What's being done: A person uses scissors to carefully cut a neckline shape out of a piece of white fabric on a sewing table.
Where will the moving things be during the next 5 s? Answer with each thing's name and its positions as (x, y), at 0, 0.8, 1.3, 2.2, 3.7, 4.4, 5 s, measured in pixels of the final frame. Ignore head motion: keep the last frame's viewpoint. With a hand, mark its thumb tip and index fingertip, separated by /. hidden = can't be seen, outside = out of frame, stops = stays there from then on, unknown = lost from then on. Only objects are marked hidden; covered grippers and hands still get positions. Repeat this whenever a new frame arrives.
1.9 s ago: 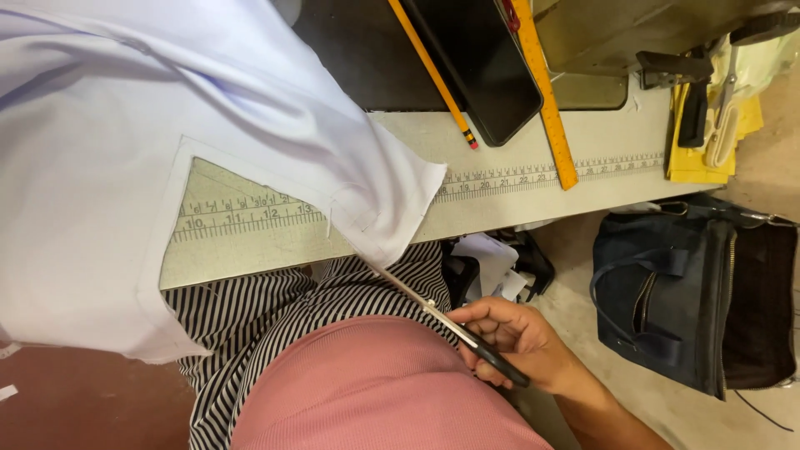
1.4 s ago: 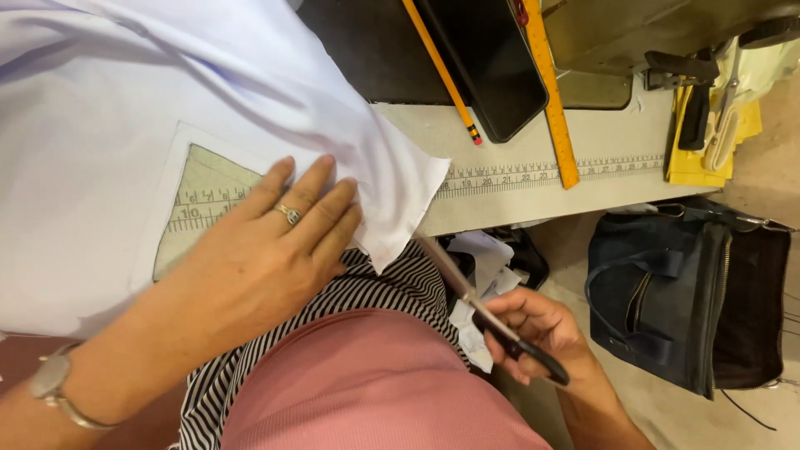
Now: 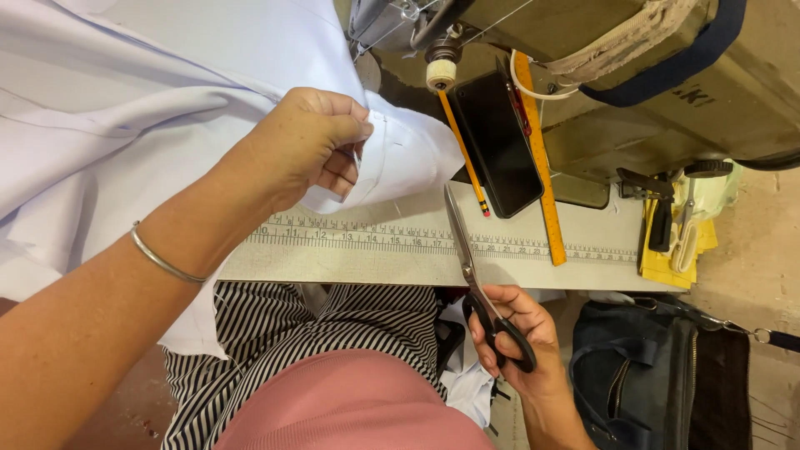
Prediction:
black-handled scissors: (471, 278) (474, 363) (460, 354) (461, 338) (455, 324) stops
white fabric piece: (175, 125) (248, 169) (272, 164) (270, 164) (264, 167) (261, 168) (257, 170)
left hand: (370, 132)/(370, 144) (378, 241)/(368, 252) (390, 244)/(396, 231) (390, 241)/(402, 246) (401, 249)/(404, 244) stops
right hand: (502, 342)/(483, 291) (523, 422)/(485, 369) (493, 422)/(474, 367) (512, 387)/(475, 349) (487, 382)/(467, 331) (486, 383)/(466, 333) (484, 386)/(462, 335)

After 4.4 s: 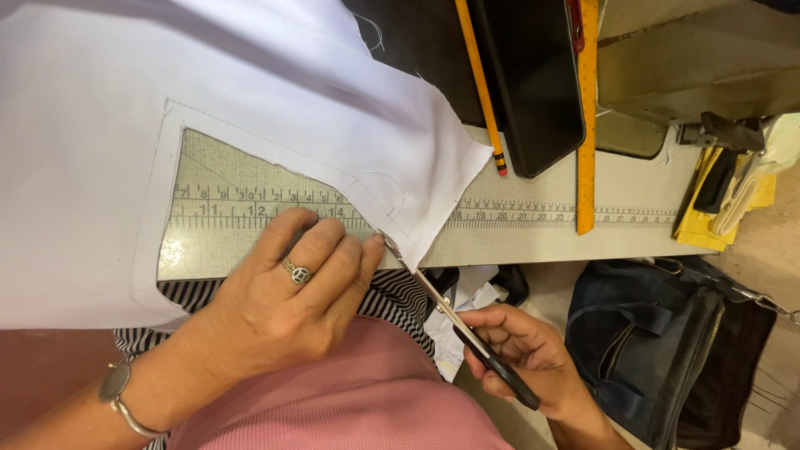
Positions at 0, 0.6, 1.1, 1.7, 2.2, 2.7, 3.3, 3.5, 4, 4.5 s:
black-handled scissors: (446, 309) (442, 310) (441, 310) (438, 305) (436, 301) (432, 293) (429, 286) (426, 283) (530, 290) (596, 215)
white fabric piece: (162, 100) (159, 103) (162, 103) (168, 102) (168, 103) (168, 104) (169, 108) (170, 110) (130, 97) (130, 97)
left hand: (371, 244)/(376, 240) (376, 244)/(373, 241) (376, 245)/(371, 244) (324, 204)/(326, 179) (321, 203)/(324, 179) (316, 208)/(322, 178) (305, 207)/(323, 178) (301, 206)/(324, 179) (303, 449)/(329, 346) unknown
right hand: (478, 383)/(460, 318) (475, 383)/(454, 319) (473, 385)/(456, 324) (470, 380)/(452, 316) (470, 377)/(453, 314) (468, 370)/(449, 304) (466, 362)/(448, 300) (465, 358)/(446, 294) (547, 367)/(542, 296) (566, 260)/(601, 233)

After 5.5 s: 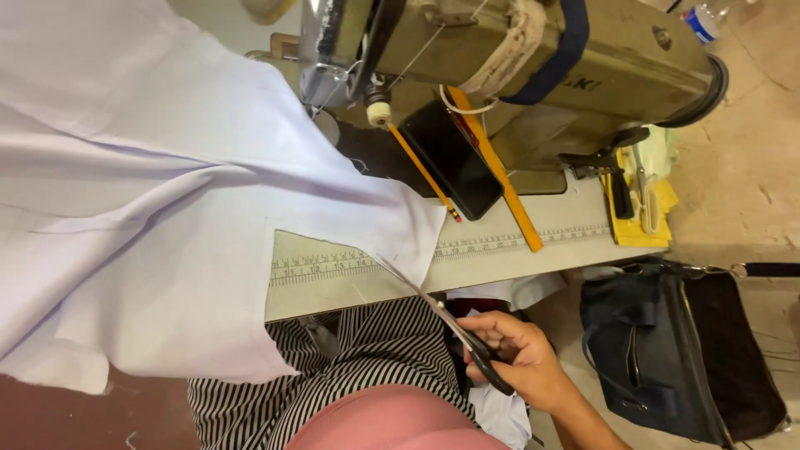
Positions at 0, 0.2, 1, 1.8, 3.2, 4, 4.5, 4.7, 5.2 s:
black-handled scissors: (438, 306) (424, 304) (452, 282) (426, 316) (418, 319) (401, 309) stops
white fabric piece: (175, 200) (175, 200) (213, 220) (246, 206) (247, 202) (237, 203) stops
right hand: (466, 366)/(458, 320) (453, 361)/(445, 319) (484, 331)/(465, 291) (486, 334)/(444, 328) (465, 359)/(432, 329) (439, 358)/(413, 314) (439, 367)/(417, 320) (438, 369)/(418, 320) (428, 365)/(409, 316)

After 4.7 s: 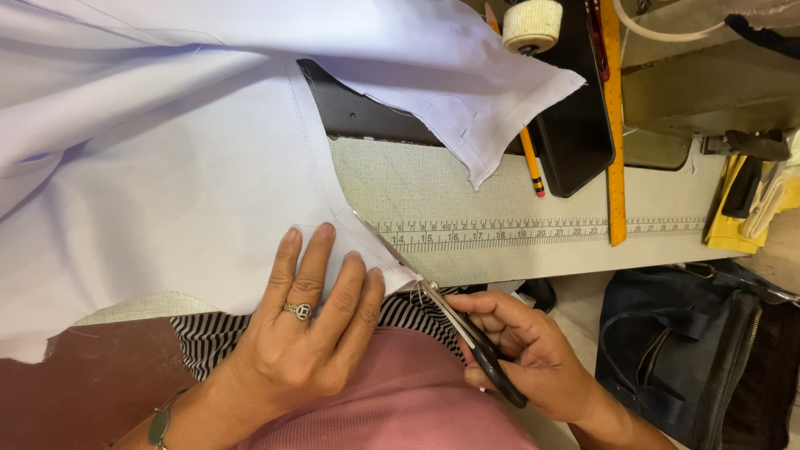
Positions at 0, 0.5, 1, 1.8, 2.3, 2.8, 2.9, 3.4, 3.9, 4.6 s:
black-handled scissors: (430, 291) (427, 292) (423, 290) (525, 286) (506, 308) (546, 316) (567, 315) (642, 233) (638, 194) (638, 176)
white fabric piece: (200, 138) (197, 139) (195, 134) (265, 106) (257, 132) (272, 137) (271, 131) (217, 104) (43, 117) (92, 131)
left hand: (367, 295)/(375, 278) (368, 294)/(374, 278) (366, 298)/(373, 278) (433, 182)/(444, 143) (406, 234)/(420, 189) (467, 214)/(454, 206) (459, 208)/(453, 197) (402, 158)/(403, 176) (373, 100)/(368, 115) (403, 137)/(401, 148)
right hand: (461, 371)/(448, 301) (453, 372)/(440, 299) (445, 373)/(436, 300) (535, 356)/(520, 297) (545, 375)/(506, 317) (586, 401)/(538, 321) (598, 396)/(553, 315) (594, 282)/(630, 246) (625, 251)/(640, 213) (637, 229)/(645, 186)

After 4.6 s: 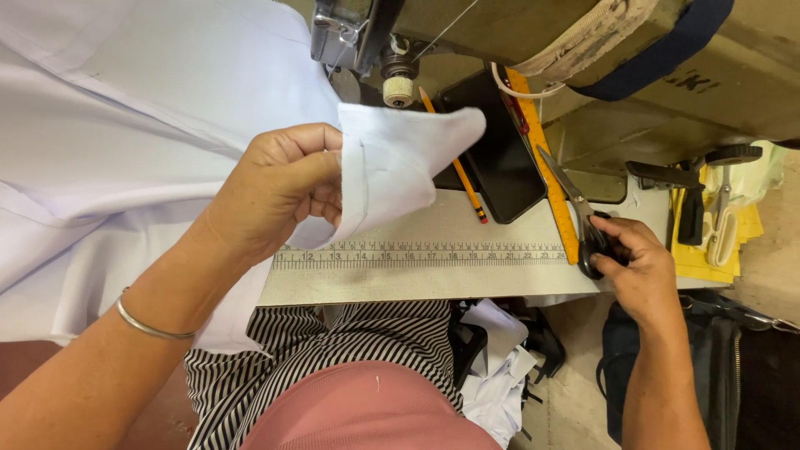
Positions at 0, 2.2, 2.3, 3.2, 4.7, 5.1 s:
black-handled scissors: (580, 207) (583, 207) (583, 207) (583, 207) (602, 225) (516, 317)
white fabric piece: (150, 162) (211, 213) (221, 217) (192, 186) (202, 202) (195, 202)
left hand: (351, 169)/(350, 175) (287, 42)/(284, 54) unknown
right hand: (597, 257)/(595, 218) (354, 282)/(349, 267) (367, 277)/(363, 264) (348, 311)/(331, 268) (619, 278)/(619, 237) (554, 365)/(533, 328)

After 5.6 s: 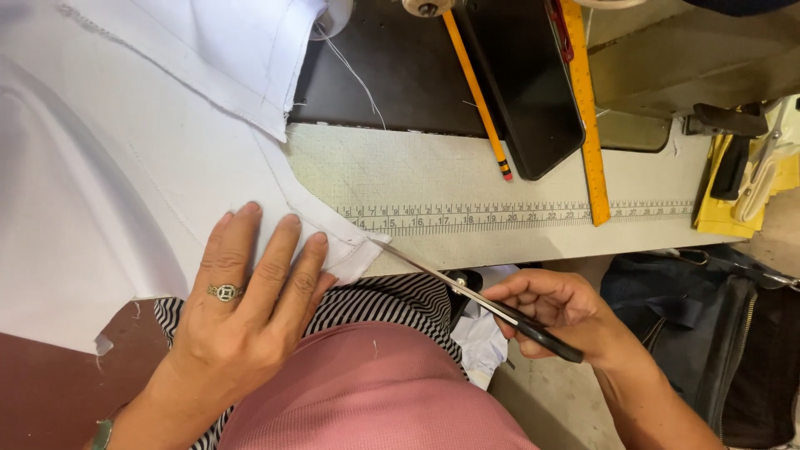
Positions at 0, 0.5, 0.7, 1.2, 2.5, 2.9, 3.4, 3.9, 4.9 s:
black-handled scissors: (461, 288) (436, 278) (433, 273) (427, 272) (415, 278) (410, 281) (397, 280) (395, 283) (381, 281)
white fabric piece: (144, 156) (139, 149) (143, 148) (146, 149) (129, 150) (124, 142) (110, 137) stops
left hand: (337, 278)/(315, 240) (334, 271)/(327, 237) (335, 272)/(330, 238) (338, 267)/(333, 238) (340, 277)/(322, 233) stops
right hand: (516, 348)/(486, 297) (485, 343)/(461, 288) (480, 343)/(456, 285) (473, 342)/(452, 282) (440, 355)/(437, 291) (435, 357)/(432, 294) (410, 360)/(418, 297) (407, 366)/(415, 305) (386, 368)/(397, 304)

